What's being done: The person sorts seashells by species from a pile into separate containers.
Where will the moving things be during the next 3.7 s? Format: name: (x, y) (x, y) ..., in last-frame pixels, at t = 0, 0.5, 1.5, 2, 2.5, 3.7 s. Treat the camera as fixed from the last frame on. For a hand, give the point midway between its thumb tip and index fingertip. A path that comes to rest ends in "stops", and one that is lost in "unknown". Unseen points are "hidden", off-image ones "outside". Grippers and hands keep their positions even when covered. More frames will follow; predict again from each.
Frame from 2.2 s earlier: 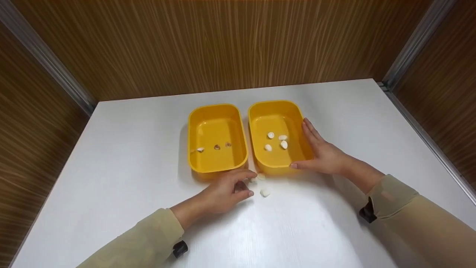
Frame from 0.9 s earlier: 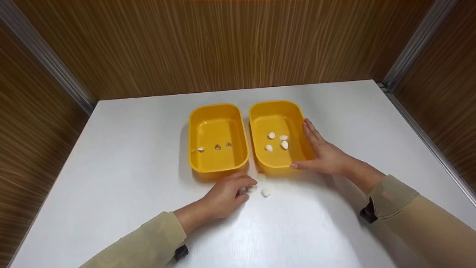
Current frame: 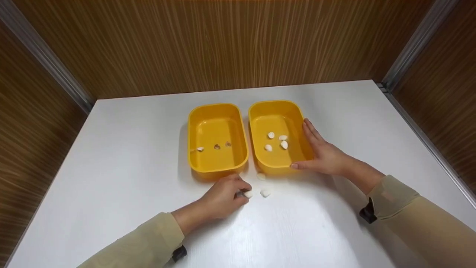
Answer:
white seashell: (248, 194) (248, 195) (256, 181) (266, 142) (275, 127) hidden
left hand: (253, 194) (253, 194) (262, 181) (272, 143) (282, 128) (286, 128)

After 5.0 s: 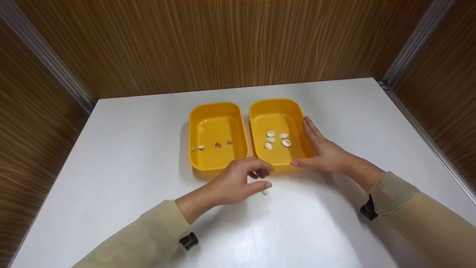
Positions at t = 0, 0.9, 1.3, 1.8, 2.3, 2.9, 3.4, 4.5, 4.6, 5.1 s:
white seashell: (266, 191) (265, 189) (265, 190) (265, 190) (265, 190) (264, 192) (265, 191) (273, 134) (274, 131) (278, 133)
left hand: (277, 177) (269, 189) (270, 190) (270, 190) (270, 190) (268, 192) (269, 191) (276, 135) (278, 132) (282, 133)

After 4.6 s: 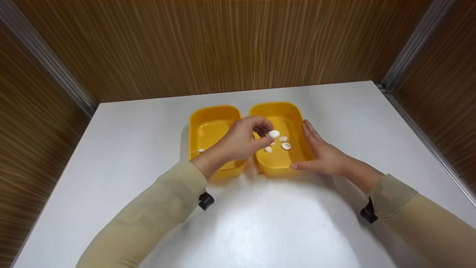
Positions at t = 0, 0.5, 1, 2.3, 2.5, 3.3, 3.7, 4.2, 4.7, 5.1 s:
white seashell: (274, 134) (278, 136) (279, 137) (277, 153) stops
left hand: (277, 135) (282, 136) (283, 137) (299, 133) (298, 137) (278, 166) (271, 181) (268, 186) (269, 182) (269, 182)

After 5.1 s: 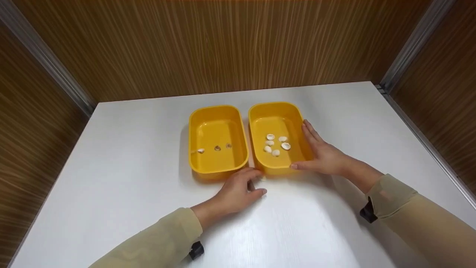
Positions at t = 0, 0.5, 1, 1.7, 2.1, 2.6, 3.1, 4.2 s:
cream-white seashell: (262, 181) (262, 183) (260, 187) (260, 189) (261, 190) (265, 189) (270, 161) (275, 133)
left hand: (268, 182) (270, 183) (267, 186) (266, 188) (267, 190) (272, 188) (276, 161) (281, 134)

